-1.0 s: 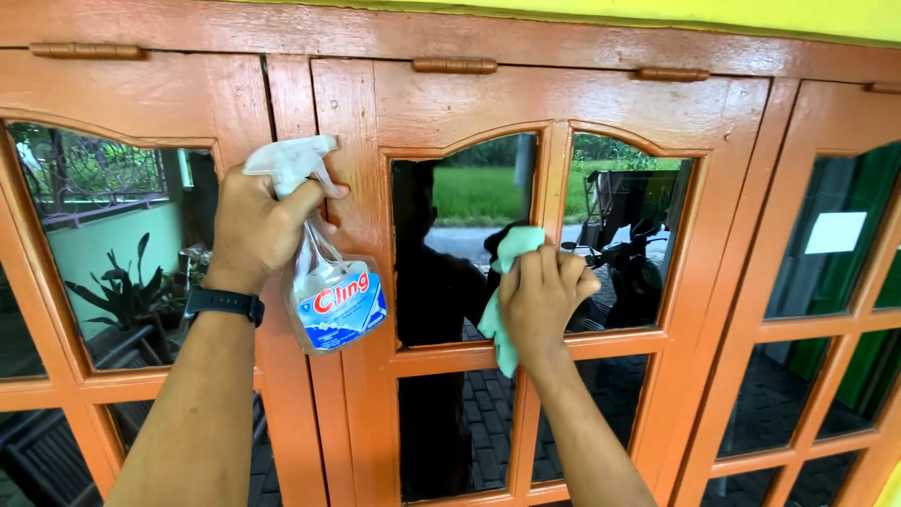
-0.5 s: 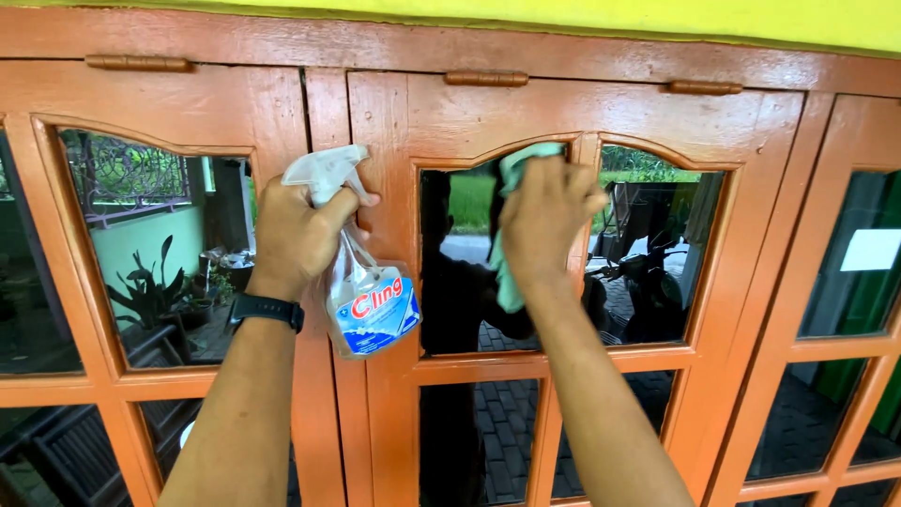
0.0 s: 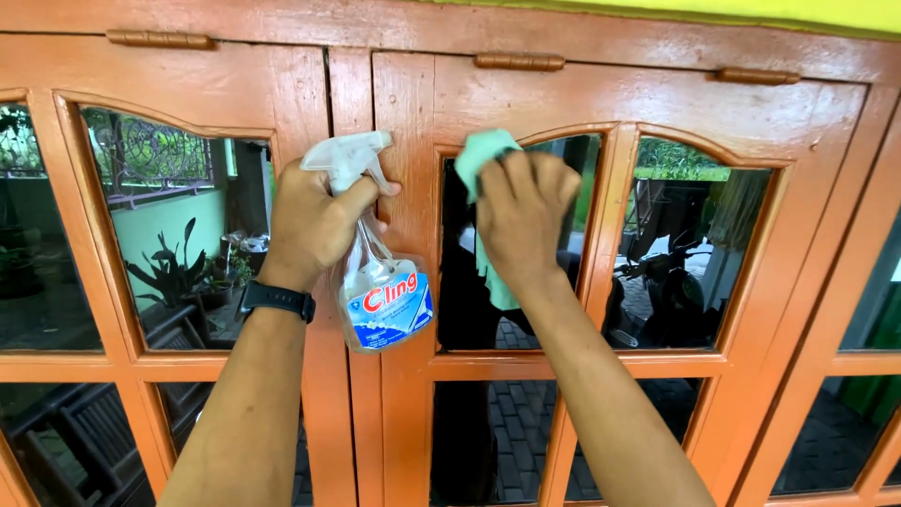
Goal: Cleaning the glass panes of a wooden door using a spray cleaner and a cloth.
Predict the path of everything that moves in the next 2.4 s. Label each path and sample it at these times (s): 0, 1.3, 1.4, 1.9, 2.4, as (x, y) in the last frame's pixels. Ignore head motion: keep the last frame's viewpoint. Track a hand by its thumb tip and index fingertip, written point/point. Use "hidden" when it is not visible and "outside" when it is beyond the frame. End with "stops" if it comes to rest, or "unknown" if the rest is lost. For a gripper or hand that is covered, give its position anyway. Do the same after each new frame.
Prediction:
clear Cling spray bottle: (374, 256) (362, 261) (363, 277) (358, 427) (348, 361)
mint green cloth: (489, 204) (594, 285) (598, 308) (517, 397) (399, 382)
left hand: (382, 185)/(390, 179) (386, 166)/(375, 159) (385, 187)/(373, 165) (379, 367)/(363, 357) (376, 308)/(380, 264)
right hand: (482, 183)/(482, 170) (623, 228)/(608, 217) (596, 250)/(590, 235) (504, 353)/(498, 327) (372, 400)/(384, 343)

